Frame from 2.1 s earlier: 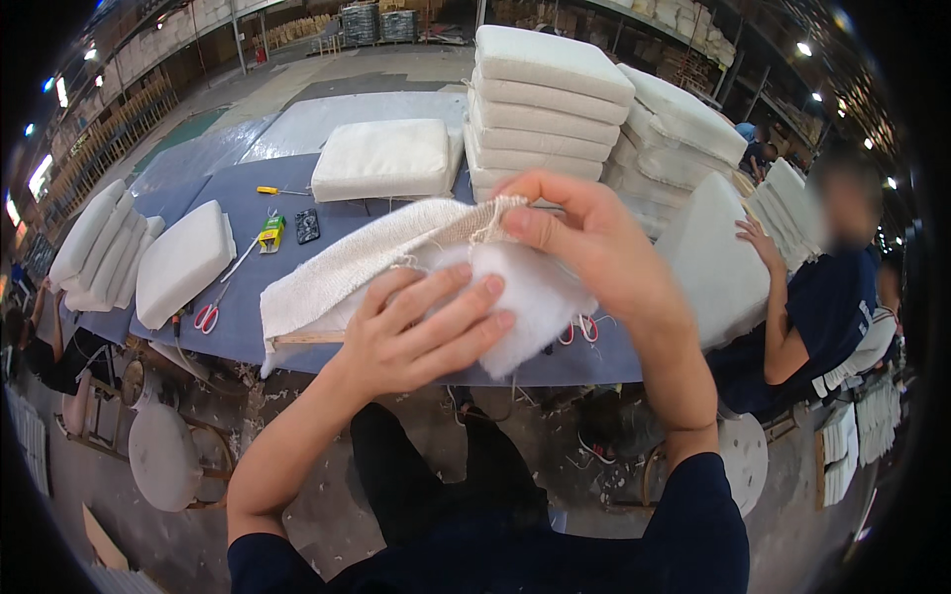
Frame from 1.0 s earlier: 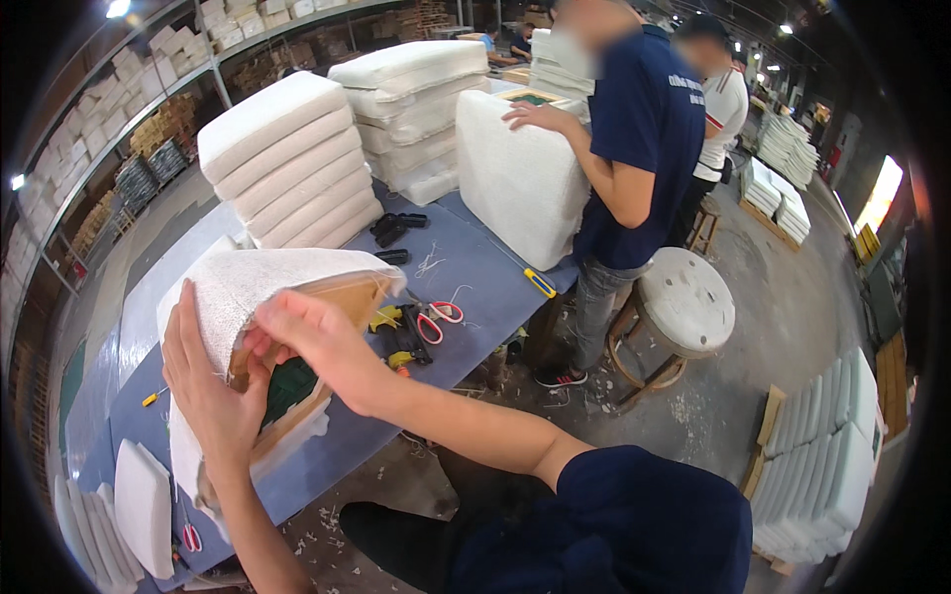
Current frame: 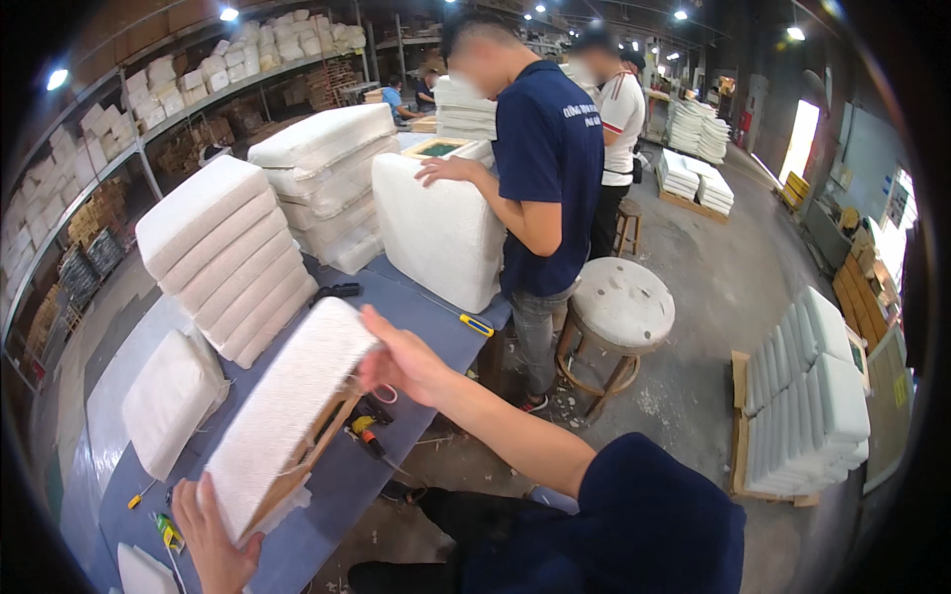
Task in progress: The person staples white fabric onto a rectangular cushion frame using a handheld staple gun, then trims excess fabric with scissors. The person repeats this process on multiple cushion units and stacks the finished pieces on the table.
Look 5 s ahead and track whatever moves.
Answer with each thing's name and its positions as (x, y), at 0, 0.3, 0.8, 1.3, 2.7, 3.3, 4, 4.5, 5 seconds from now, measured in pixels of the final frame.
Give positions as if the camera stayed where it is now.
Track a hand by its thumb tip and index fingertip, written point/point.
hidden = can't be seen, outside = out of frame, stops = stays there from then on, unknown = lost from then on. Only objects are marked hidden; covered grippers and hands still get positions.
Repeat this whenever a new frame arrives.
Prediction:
white fabric cushion with wooden frame: (290, 419) (313, 441) (287, 433) (286, 425) (271, 401) (247, 445) (231, 444) (246, 444) (215, 443)
left hand: (249, 540)/(202, 479) (257, 547)/(213, 497) (231, 534)/(184, 491) (213, 526)/(183, 503) (317, 506)/(223, 482) (298, 492)/(229, 509) (288, 503)/(234, 525) (319, 524)/(277, 542) (257, 502)/(194, 487)
right hand: (370, 309)/(367, 361) (413, 345)/(409, 384) (379, 347)/(362, 370) (370, 347)/(358, 363) (290, 506)/(308, 500) (281, 502)/(275, 495) (262, 503)/(266, 501) (265, 508)/(269, 503) (256, 497)/(248, 492)

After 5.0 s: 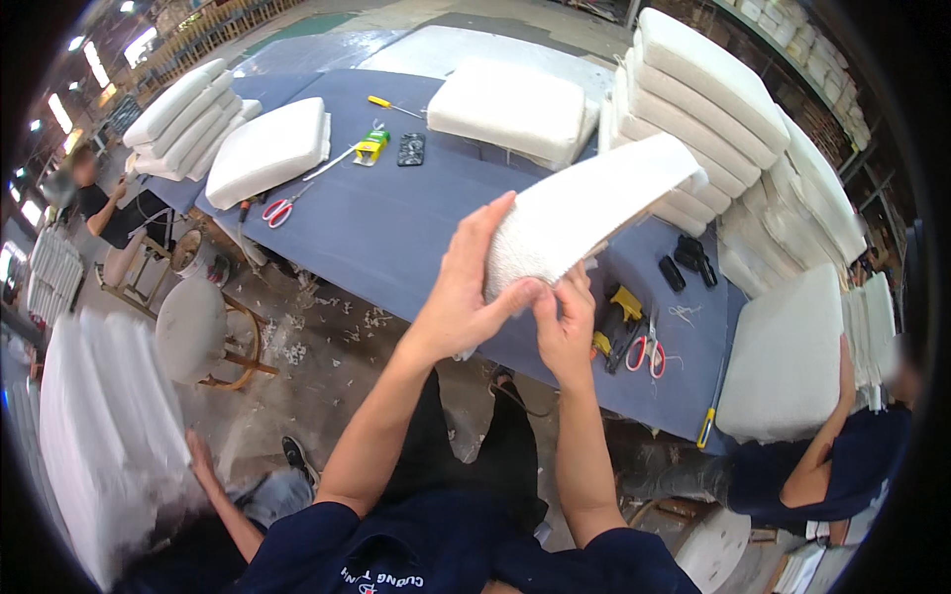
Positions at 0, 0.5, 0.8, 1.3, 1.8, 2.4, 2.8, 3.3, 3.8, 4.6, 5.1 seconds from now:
white fabric cushion with wooden frame: (576, 218) (589, 215) (592, 209) (589, 213) (590, 215) (596, 223) (600, 240) (604, 251) (586, 253) (592, 246) (594, 236)
red-handled scissors: (646, 349) (646, 349) (646, 349) (639, 342) (674, 355) (688, 376) stops
small beige block: hidden hidden hidden hidden (651, 356) (648, 359) (646, 378) (655, 323) (543, 278) (574, 290) (638, 328)
left hand: (521, 289)/(499, 197) (538, 273)/(467, 198) (551, 270)/(475, 200) (545, 269)/(468, 204) (552, 280)/(478, 209) (546, 288)/(475, 217) (545, 283)/(479, 212) (555, 308)/(491, 234) (564, 317)/(508, 241) (554, 311)/(532, 237) (532, 269)/(517, 221)
right hand: (528, 287)/(525, 272) (554, 308)/(557, 296) (621, 338)/(654, 331) (620, 345)/(647, 340) (667, 359)/(681, 351) (646, 365)/(656, 361) (650, 374)/(649, 382) (649, 331)/(651, 345) (551, 293)/(575, 302) (587, 281)/(603, 295) (636, 322)/(654, 321)

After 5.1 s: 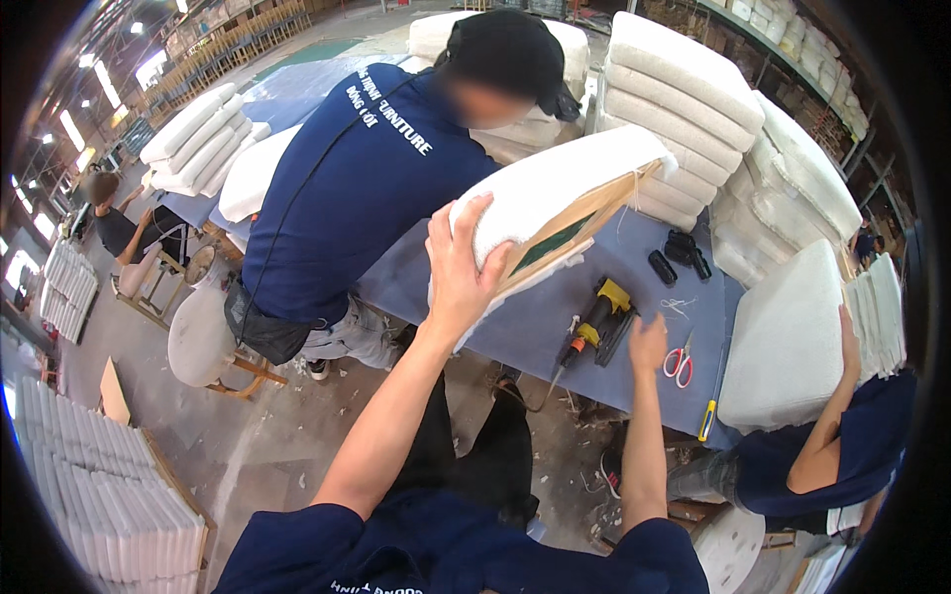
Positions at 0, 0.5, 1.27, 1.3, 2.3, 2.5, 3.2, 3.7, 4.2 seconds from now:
white fabric cushion with wooden frame: (553, 208) (562, 206) (554, 205) (549, 208) (590, 217) (578, 224) (500, 276) (494, 289) (497, 283)
yellow and black staple gun: (602, 321) (636, 323) (529, 328) (522, 330) (639, 349) stops
small beige block: (622, 310) (658, 334) stops
left hand: (500, 243)/(480, 198) (524, 252)/(502, 210) (469, 265)/(479, 212) (467, 266)/(478, 213) (538, 276)/(528, 203) (551, 264)/(556, 182) (419, 366)/(395, 333) (417, 425)/(401, 421) (405, 370)/(387, 365)
right hand: (629, 314)/(648, 314) (626, 335)/(655, 309) (526, 328)/(529, 287) (525, 325)/(528, 284) (628, 361)/(622, 349) (652, 361)/(662, 336) (505, 334)/(521, 292) (552, 293)/(545, 292) (561, 254)/(557, 250)

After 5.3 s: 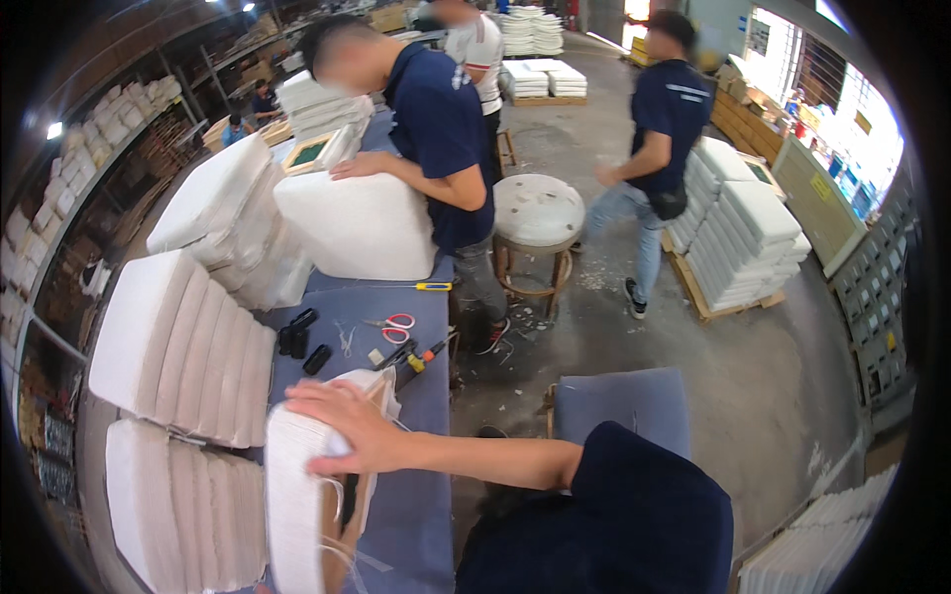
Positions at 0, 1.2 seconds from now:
white fabric cushion with wooden frame: (324, 483) (224, 513)
left hand: (289, 579)/(237, 569) (205, 524)/(186, 500)
right hand: (315, 467)/(291, 405) (224, 485)/(197, 482)

